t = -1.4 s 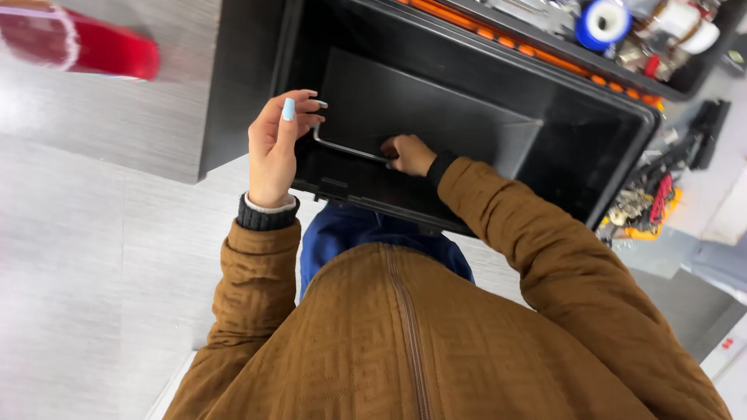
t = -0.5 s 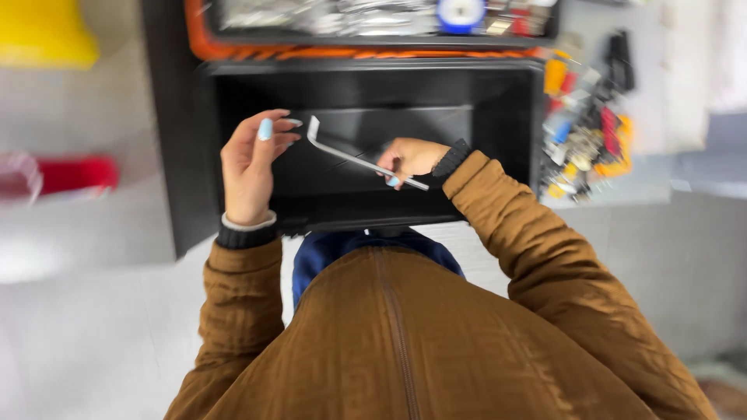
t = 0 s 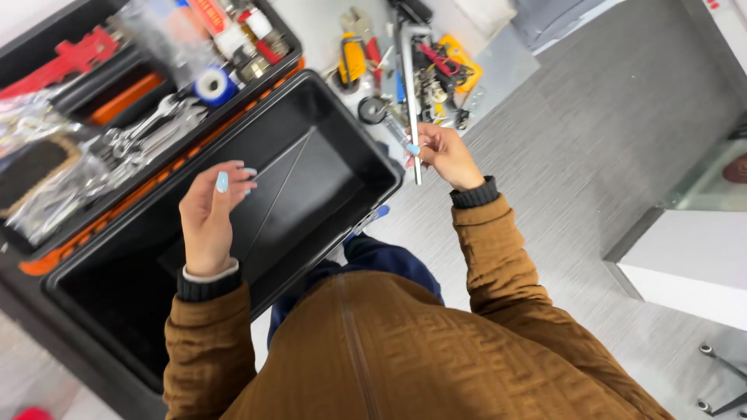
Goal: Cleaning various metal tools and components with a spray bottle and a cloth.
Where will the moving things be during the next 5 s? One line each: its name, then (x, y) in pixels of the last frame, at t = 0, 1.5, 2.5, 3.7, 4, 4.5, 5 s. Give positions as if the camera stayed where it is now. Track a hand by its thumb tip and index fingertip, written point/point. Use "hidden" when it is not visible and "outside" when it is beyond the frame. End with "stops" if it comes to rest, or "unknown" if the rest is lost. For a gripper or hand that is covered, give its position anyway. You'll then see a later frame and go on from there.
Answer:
silver L-shaped hex key: (411, 100) (427, 66) (433, 59) stops
long thin dark metal rod with bent end: (277, 199) (294, 179) (263, 212) (447, 48) (442, 38) (445, 23) (470, 2)
left hand: (223, 176)/(236, 165) (301, 201)/(290, 189) (285, 203)/(289, 202) (381, 166)/(389, 145) (370, 168)/(375, 148) (385, 161)/(390, 142) (389, 156)/(395, 138)
right hand: (410, 153)/(401, 137) (424, 73)/(432, 62) (347, 146)/(335, 127) (473, 134)/(473, 127) (462, 119)/(462, 111) (466, 103)/(463, 94) (473, 100)/(481, 81)

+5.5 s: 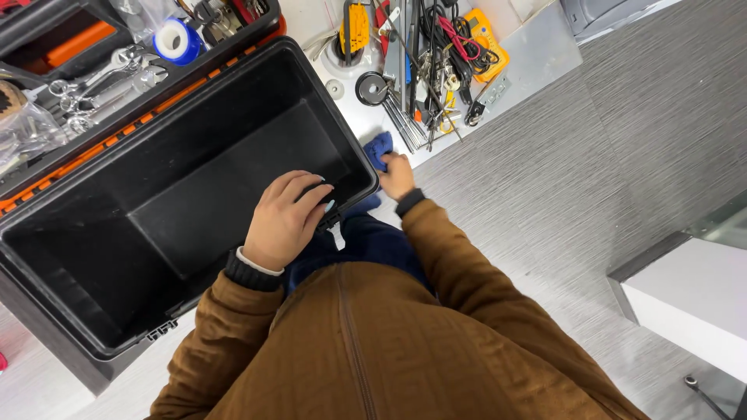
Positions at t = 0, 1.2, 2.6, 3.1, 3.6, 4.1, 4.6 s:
blue microfiber cloth: (378, 150) outside outside outside outside outside outside
left hand: (324, 204)/(328, 186) (37, 372)/(13, 358) (119, 342)/(99, 338) (3, 400)/(53, 331) outside outside outside
right hand: (375, 171)/(380, 161) (109, 291)/(44, 241) (114, 217)/(106, 200) (18, 313)/outside outside outside outside

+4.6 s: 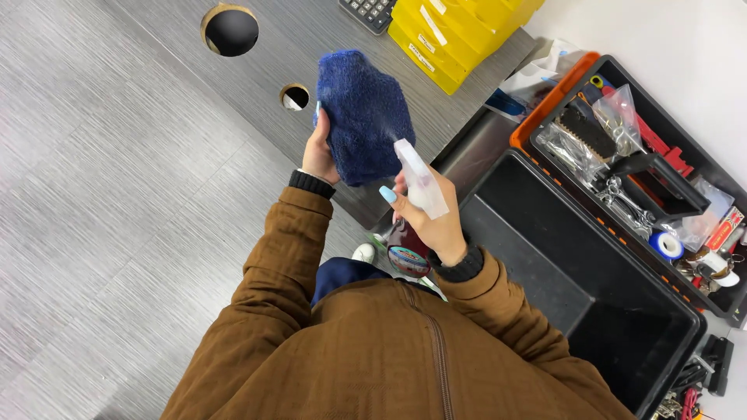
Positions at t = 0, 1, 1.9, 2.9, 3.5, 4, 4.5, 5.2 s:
blue microfiber cloth: (364, 118) (367, 121) (354, 108) (360, 116) (348, 114) (335, 140) (558, 206) outside
spray bottle with red liquid and white trigger: (413, 222) (416, 223) (420, 234) (416, 219) (424, 163) (401, 98) (427, 55) (427, 55)
left hand: (320, 111)/(357, 101) (324, 111)/(363, 103) (304, 100)/(343, 87) (314, 105)/(356, 94) (295, 104)/(339, 89) (271, 124)/(322, 100) (552, 148)/(588, 174) (608, 409)/(586, 397)
right hand: (390, 198)/(397, 169) (397, 192)/(405, 152) (392, 205)/(400, 194) (382, 188)/(391, 143) (401, 133)/(418, 105) (396, 90)/(415, 50) (590, 249)/(556, 217) outside

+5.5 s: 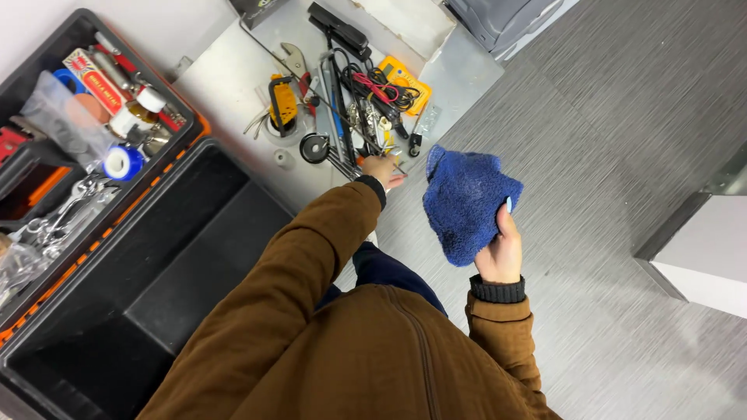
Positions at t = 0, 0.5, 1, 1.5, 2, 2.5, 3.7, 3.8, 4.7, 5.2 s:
long thin dark metal rod with bent end: (317, 97) (325, 105) (310, 118) (253, 97) (178, 135) (0, 179) hidden hidden (80, 336) (138, 290)
blue microfiber cloth: (467, 202) (455, 189) (379, 110) outside (90, 29) (19, 248) (72, 295) (77, 290) (109, 328) (206, 232)
left hand: (394, 156)/(394, 162) (402, 162)/(398, 158) (353, 228)/(359, 222) (273, 285)/(288, 276) (240, 282)/(251, 272) (21, 332)/(2, 310) outside outside outside outside
right hand: (507, 207)/(487, 190) (494, 190)/(474, 172) (410, 102)/(379, 69) outside outside outside (33, 304)/(8, 283) (38, 301)/(12, 280) (91, 340)/(80, 338) (195, 241)/(200, 226)

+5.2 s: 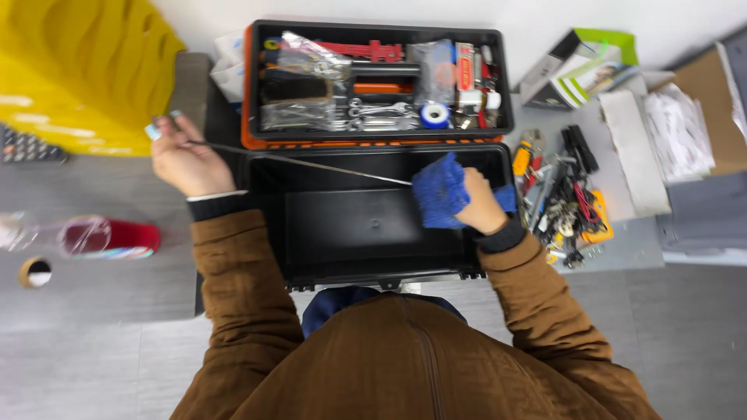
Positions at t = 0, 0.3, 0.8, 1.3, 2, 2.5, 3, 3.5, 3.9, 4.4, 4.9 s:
long thin dark metal rod with bent end: (344, 171) (360, 133) (349, 136) (386, 140) (422, 98) (357, 143) (236, 108) (210, 120) (218, 121) (221, 115) (312, 125)
blue microfiber cloth: (442, 192) (530, 170) (536, 168) (514, 136) (426, 157) (398, 175) (443, 164) (411, 150) (418, 161) (411, 167) (437, 171)
left hand: (162, 130)/(162, 122) (184, 107)/(192, 106) (180, 130)/(189, 134) (260, 160)/(269, 161) (358, 177)/(360, 163) (335, 107)/(344, 114) (302, 118)/(313, 117) (302, 125)/(312, 123) (302, 127)/(314, 126) (289, 123)/(301, 124) (262, 118)/(273, 116)
right hand: (432, 190)/(439, 183) (525, 149)/(520, 144) (569, 142)/(555, 142) (555, 116)/(534, 103) (407, 154)/(411, 139) (384, 181)/(379, 158) (459, 144)/(448, 135) (425, 158)/(424, 140) (431, 150)/(430, 139) (421, 158)/(419, 146) (450, 159)/(442, 148)

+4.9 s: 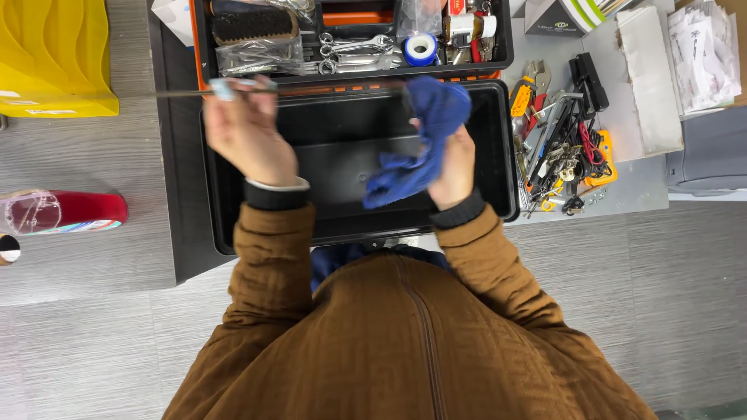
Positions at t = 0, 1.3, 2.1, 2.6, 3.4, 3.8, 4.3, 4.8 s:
silver L-shaped hex key: (545, 134) (545, 134) (545, 134) (545, 134) (545, 134) (545, 134) (580, 132) (704, 128)
long thin dark metal rod with bent end: (280, 90) (375, 157) (376, 157) (373, 156) hidden hidden hidden hidden
blue microfiber cloth: (426, 134) (527, 186) (528, 189) (525, 188) (550, 248) (533, 262) (519, 257) (546, 234)
left hand: (220, 86)/(233, 81) (358, 169)/(362, 169) (363, 165)/(363, 164) (365, 161)/(361, 159) (505, 155)/(502, 151) (508, 168)/(494, 165) (485, 168)/(479, 169) (521, 168)/(513, 171)
right hand: (440, 119)/(431, 107) (554, 170)/(557, 159) (561, 170)/(562, 162) (562, 168)/(560, 160) (591, 255)/(590, 237) (564, 265)/(560, 247) (549, 263)/(545, 250) (593, 241)/(583, 217)

